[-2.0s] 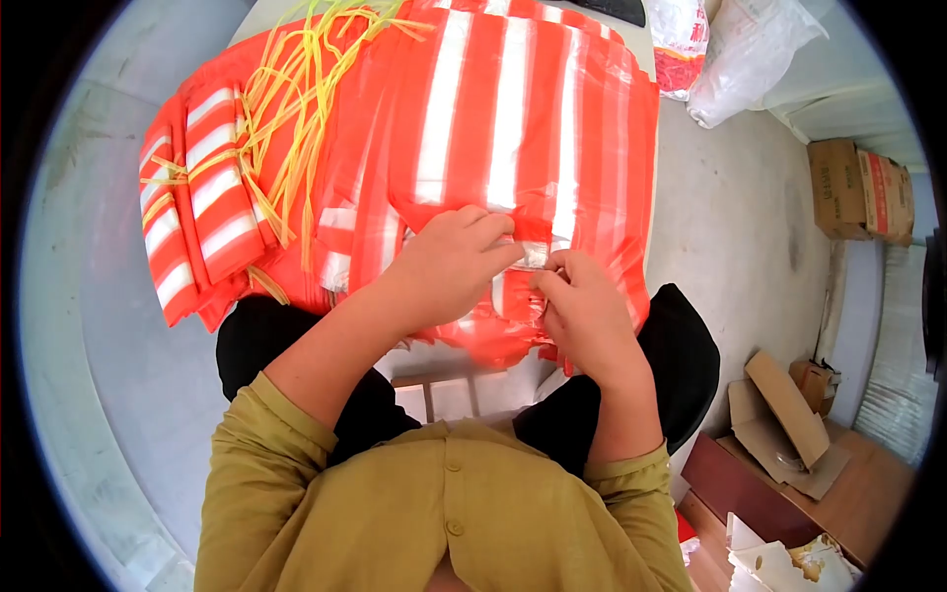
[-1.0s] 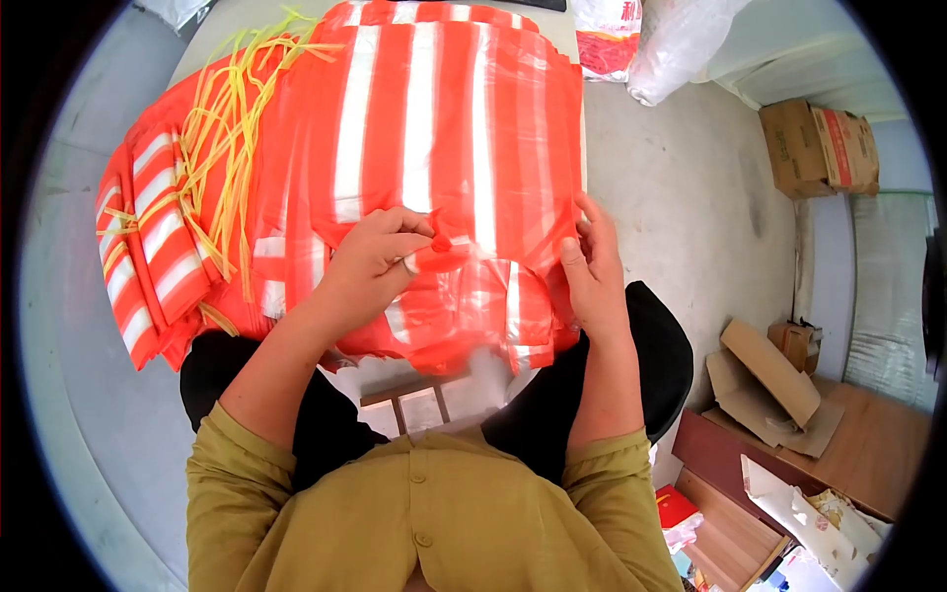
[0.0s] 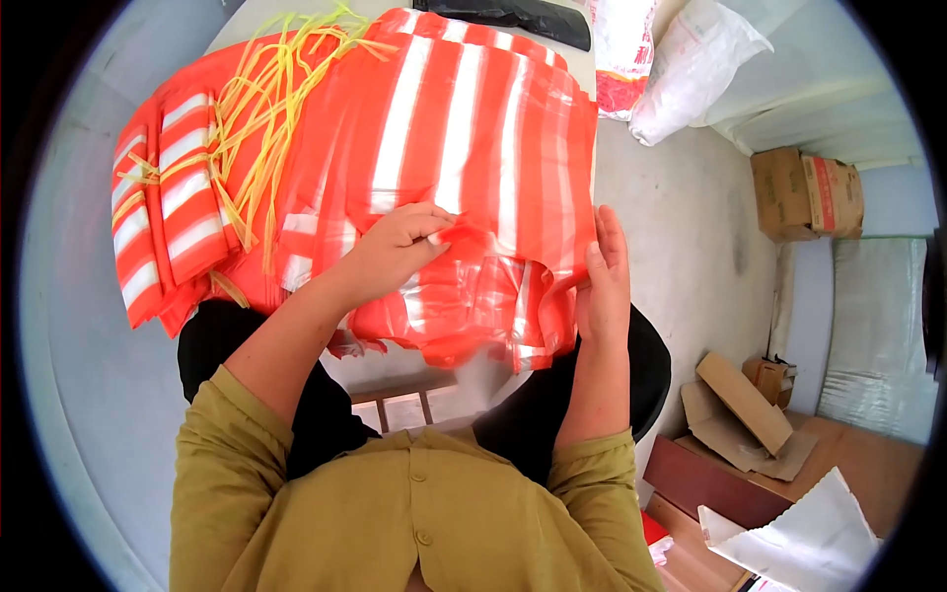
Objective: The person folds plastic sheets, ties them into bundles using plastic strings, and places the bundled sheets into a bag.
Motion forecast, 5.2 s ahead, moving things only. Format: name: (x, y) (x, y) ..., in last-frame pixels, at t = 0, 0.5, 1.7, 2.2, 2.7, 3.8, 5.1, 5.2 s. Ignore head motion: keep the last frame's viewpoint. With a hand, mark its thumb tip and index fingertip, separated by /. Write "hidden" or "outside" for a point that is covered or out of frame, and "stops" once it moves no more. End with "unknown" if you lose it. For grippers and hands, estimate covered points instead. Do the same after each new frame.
red and white striped plastic sheets: (476, 155) (474, 152) (464, 145) (467, 150) (466, 150) (467, 145) (441, 182) (439, 179)
left hand: (439, 246)/(449, 229) (442, 244)/(455, 229) (439, 286)/(450, 277) (441, 284)/(450, 277) (443, 276)/(451, 269) (440, 258)/(454, 232) (367, 234)/(362, 220) (365, 226)/(360, 210)
right hand: (590, 238)/(600, 209) (592, 231)/(597, 206) (508, 214)/(489, 210) (493, 265)/(500, 250) (509, 251)/(500, 242) (485, 279)/(474, 240) (488, 236)/(485, 213) (500, 242)/(501, 209)

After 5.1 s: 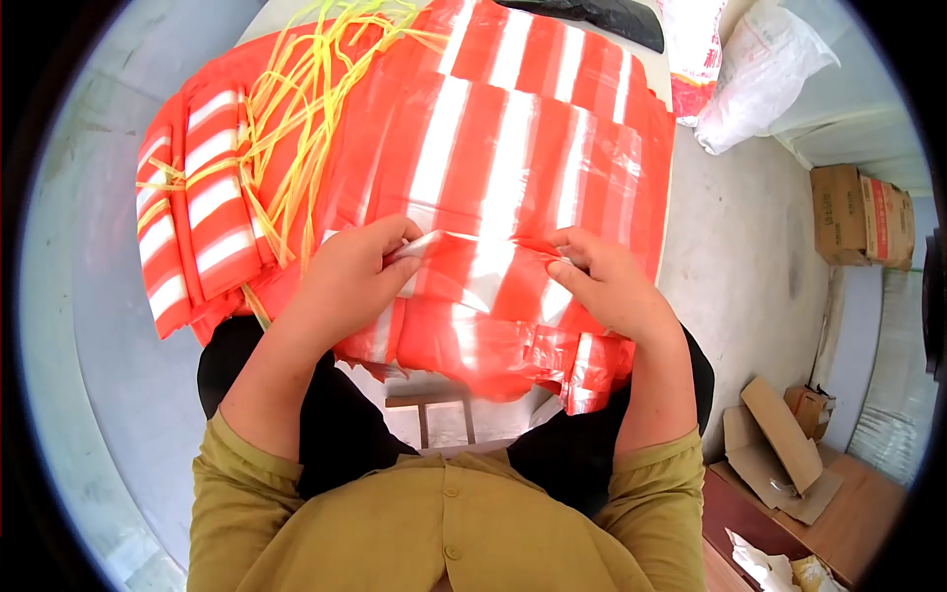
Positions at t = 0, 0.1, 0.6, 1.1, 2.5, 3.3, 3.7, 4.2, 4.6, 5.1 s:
red and white striped plastic sheets: (503, 204) (501, 201) (510, 202) (517, 198) (512, 243) (499, 239) (501, 225) (504, 211) (504, 218) (540, 228)
left hand: (415, 262)/(410, 244) (413, 252)/(408, 232) (405, 235)/(392, 218) (397, 294)/(421, 240) (387, 206)/(374, 216) (435, 287)/(468, 230) (385, 269)/(426, 215) (417, 244)/(444, 177) (421, 237)/(459, 185) (409, 274)/(419, 234)
right hand: (554, 270)/(551, 239) (567, 279)/(570, 237) (615, 291)/(616, 269) (603, 322)/(611, 278) (636, 260)/(636, 250) (542, 312)/(541, 246) (576, 300)/(572, 238) (582, 259)/(593, 193) (573, 263)/(556, 207) (699, 216)/(711, 199)

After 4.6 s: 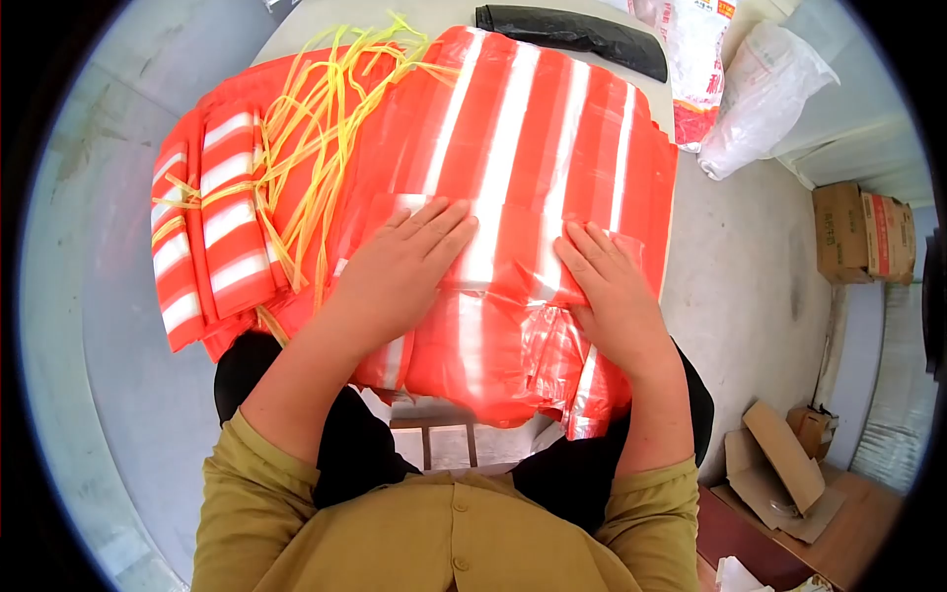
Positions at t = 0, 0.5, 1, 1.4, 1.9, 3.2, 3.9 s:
red and white striped plastic sheets: (511, 255) (545, 265) (525, 268) (521, 255) (522, 255) (521, 268) (528, 270)
left hand: (431, 271)/(469, 222) (420, 307)/(430, 268) (459, 322)/(495, 248) (460, 289)/(505, 251) (463, 291)/(505, 258) (482, 358)/(503, 295) (503, 379)/(529, 341)
right hand: (576, 297)/(561, 244) (697, 252)/(709, 235) (508, 355)/(505, 326) (507, 337)/(513, 289) (610, 271)/(640, 228) (553, 277)/(585, 217) (524, 296)/(570, 219)

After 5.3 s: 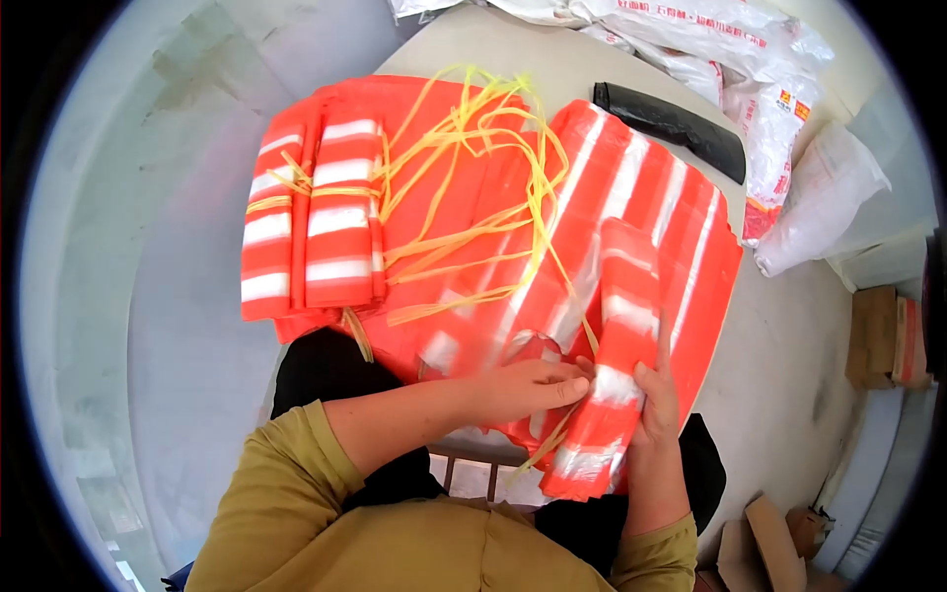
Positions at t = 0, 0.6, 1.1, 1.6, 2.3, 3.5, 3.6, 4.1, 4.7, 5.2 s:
red and white striped plastic sheets: (618, 355) (575, 329) (577, 329) (574, 335) (583, 332) (585, 340) stops
yellow plastic string: (580, 388) (614, 365) (631, 362) (588, 334) (571, 299) (588, 353) (590, 359) (593, 343) (604, 356) (577, 345)
left hand: (576, 385)/(573, 407) (580, 345)/(573, 294) (568, 344)/(559, 296) (543, 317)/(545, 304) (548, 343)/(560, 331) (578, 346)/(574, 338) (578, 349)/(574, 343) (568, 337)/(563, 337) (561, 331)/(531, 329) (572, 376)/(555, 372)
right hand: (634, 365)/(649, 308) (615, 370)/(626, 328) (647, 388)/(647, 376) (609, 364)/(598, 323) (576, 359)/(582, 321) (598, 357)/(591, 341) (591, 362)/(586, 349) (601, 345)/(605, 338) (587, 357)/(585, 373) (572, 362)/(578, 349)

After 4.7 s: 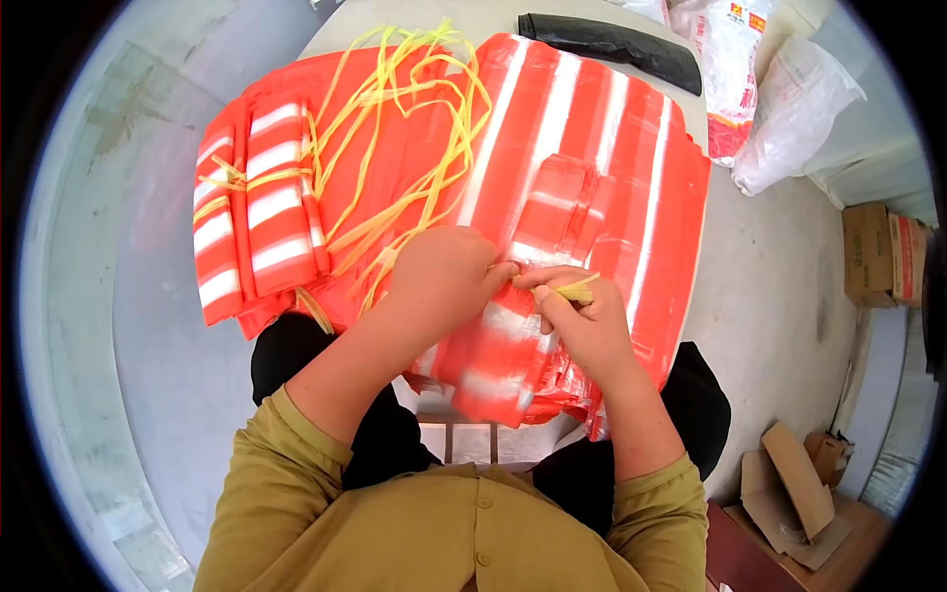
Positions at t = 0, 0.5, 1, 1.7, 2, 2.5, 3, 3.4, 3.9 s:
red and white striped plastic sheets: (530, 284) (534, 281) (533, 281) (532, 287) (532, 288) (532, 288) (536, 290) (524, 282) (539, 313)
yellow plastic string: (559, 289) (525, 281) (554, 279) (537, 280) (530, 274) (526, 278) (528, 285) (522, 270) (538, 306)
left hand: (508, 269)/(474, 272) (521, 315)/(505, 314) (526, 291)/(545, 264) (521, 294)/(516, 287) (525, 287)/(516, 290) (521, 264)/(510, 278) (501, 274)/(498, 251) (486, 258)/(518, 263) (531, 330)/(534, 307)
right hand: (537, 291)/(540, 310) (526, 301)/(529, 286) (533, 289)/(529, 282) (543, 288)/(536, 266) (541, 293)/(536, 272) (540, 299)/(537, 286) (569, 315)/(586, 266) (580, 332)/(611, 242) (575, 295)/(610, 242)

